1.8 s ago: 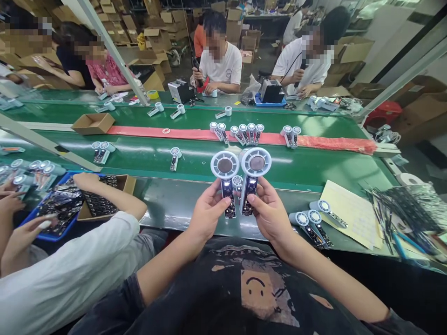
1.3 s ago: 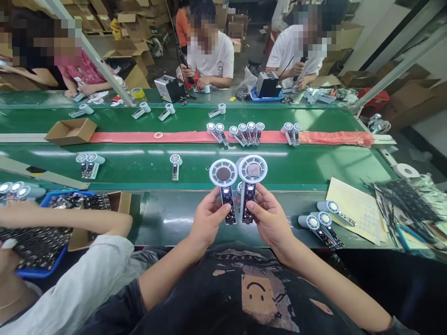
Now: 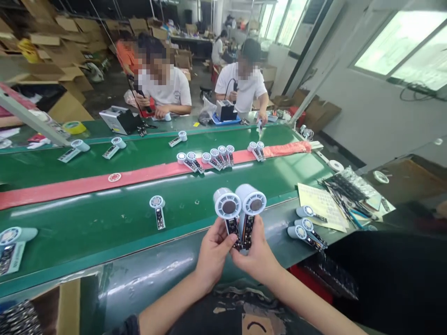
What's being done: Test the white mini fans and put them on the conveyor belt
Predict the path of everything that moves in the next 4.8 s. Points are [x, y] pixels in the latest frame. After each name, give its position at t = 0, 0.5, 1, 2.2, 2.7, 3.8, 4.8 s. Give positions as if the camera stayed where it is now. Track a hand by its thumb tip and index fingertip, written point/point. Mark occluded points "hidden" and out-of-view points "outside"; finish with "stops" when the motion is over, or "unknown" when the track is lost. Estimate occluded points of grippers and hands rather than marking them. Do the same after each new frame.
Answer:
white mini fan: [229, 214] [251, 177] [238, 153] stops
white mini fan: [250, 210] [261, 175] [244, 151] [247, 154] stops
white mini fan: [158, 209] [158, 209] [158, 209] [214, 225] [216, 226] [214, 234] [214, 246]
white mini fan: [235, 224] [235, 224] [235, 224] [247, 205] [240, 217] [238, 217] [240, 223]
left hand: [238, 233]/[232, 213] [222, 225]/[221, 218] [169, 252]/[165, 254] [220, 240]/[216, 234] [221, 244]/[216, 224] [224, 249]/[221, 230] [224, 259]/[222, 235]
right hand: [231, 244]/[244, 213] [251, 192]/[254, 186] [238, 162]/[243, 157] [251, 222]/[245, 215] [237, 241]/[238, 223] [236, 246]/[237, 225] [237, 254]/[239, 230]

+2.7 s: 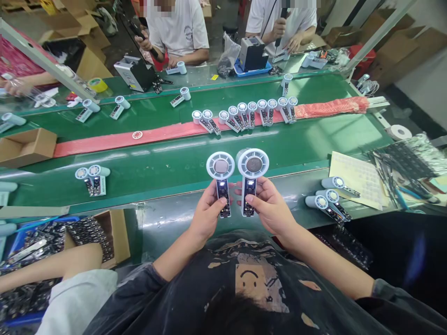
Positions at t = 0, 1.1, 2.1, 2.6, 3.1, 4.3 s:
white mini fan: [221, 177] [219, 182] [218, 191] [221, 190] [221, 187] [214, 184]
left hand: [228, 197]/[225, 181] [230, 201]/[230, 186] [230, 209]/[230, 190] [231, 209]/[232, 191] [230, 204]/[232, 189] [227, 203]/[229, 186]
right hand: [245, 196]/[248, 181] [243, 199]/[247, 182] [242, 206]/[248, 188] [244, 206]/[251, 188] [242, 203]/[249, 186] [237, 200]/[244, 182]

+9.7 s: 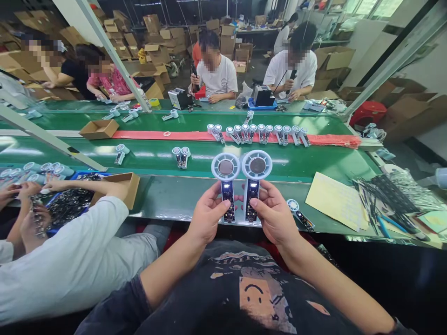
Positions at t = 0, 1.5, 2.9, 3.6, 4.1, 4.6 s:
white mini fan: [226, 180] [224, 183] [214, 165] [209, 163] [209, 161] [206, 160]
white mini fan: [255, 178] [248, 182] [216, 149] [214, 142] [217, 139] [214, 138]
left hand: [233, 201]/[227, 182] [227, 196]/[220, 186] [206, 162]/[205, 162] [207, 156]/[204, 158] stops
right hand: [250, 199]/[255, 181] [245, 195]/[251, 185] [212, 157]/[224, 160] [213, 150]/[221, 154] [217, 149]/[221, 151] [210, 154]/[215, 150]

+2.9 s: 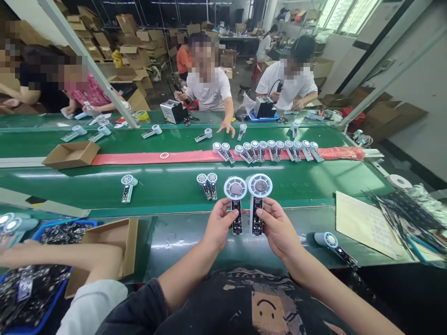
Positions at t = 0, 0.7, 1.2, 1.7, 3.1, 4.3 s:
white mini fan: [235, 198] [225, 193] [224, 189] [221, 188] [225, 156] [225, 156]
white mini fan: [258, 196] [244, 179] [243, 171] [238, 170] [232, 152] [232, 152]
white mini fan: [204, 184] [204, 184] [204, 184] hidden [223, 188] [228, 186]
white mini fan: [212, 183] [212, 183] hidden hidden [234, 187] [254, 185]
left hand: [242, 210]/[233, 203] [233, 194]/[224, 192] [231, 189]/[222, 189] [230, 188]/[221, 188] [231, 195]/[225, 196] [237, 206]/[233, 195]
right hand: [256, 208]/[258, 200] [243, 188]/[246, 187] [241, 182]/[242, 181] [233, 189]/[235, 179] [232, 199]/[234, 196] [248, 203]/[250, 193]

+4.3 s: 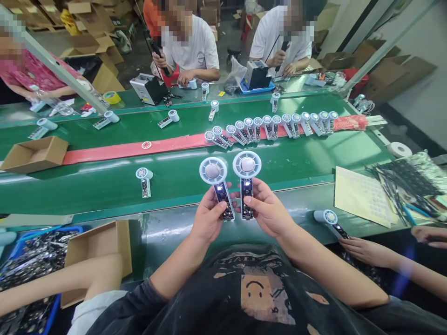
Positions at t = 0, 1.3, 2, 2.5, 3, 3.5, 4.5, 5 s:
white mini fan: [217, 181] [224, 184] [226, 182] [226, 181] [225, 181] [229, 181] stops
left hand: [229, 201]/[224, 186] [233, 205]/[228, 190] [234, 205]/[229, 188] [235, 203]/[231, 187] [235, 204]/[232, 188] stops
right hand: [242, 197]/[244, 182] [244, 202]/[245, 186] [247, 202]/[247, 185] [246, 201]/[247, 184] [247, 201]/[247, 184] [247, 200]/[248, 185] [247, 199]/[248, 184] [251, 201]/[248, 186]

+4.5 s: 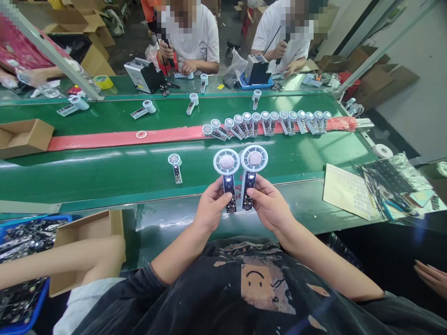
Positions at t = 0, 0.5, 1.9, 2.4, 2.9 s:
white mini fan: [228, 173] [228, 174] [230, 182] [226, 236] [220, 232]
white mini fan: [252, 170] [252, 172] [261, 187] [274, 221] [266, 214]
left hand: [235, 192]/[232, 179] [237, 194]/[233, 180] [236, 197]/[234, 193] [227, 246]/[223, 240] [222, 241]/[218, 238]
right hand: [246, 188]/[246, 175] [250, 191]/[247, 177] [260, 199]/[257, 196] [278, 229]/[274, 225] [271, 222]/[268, 218]

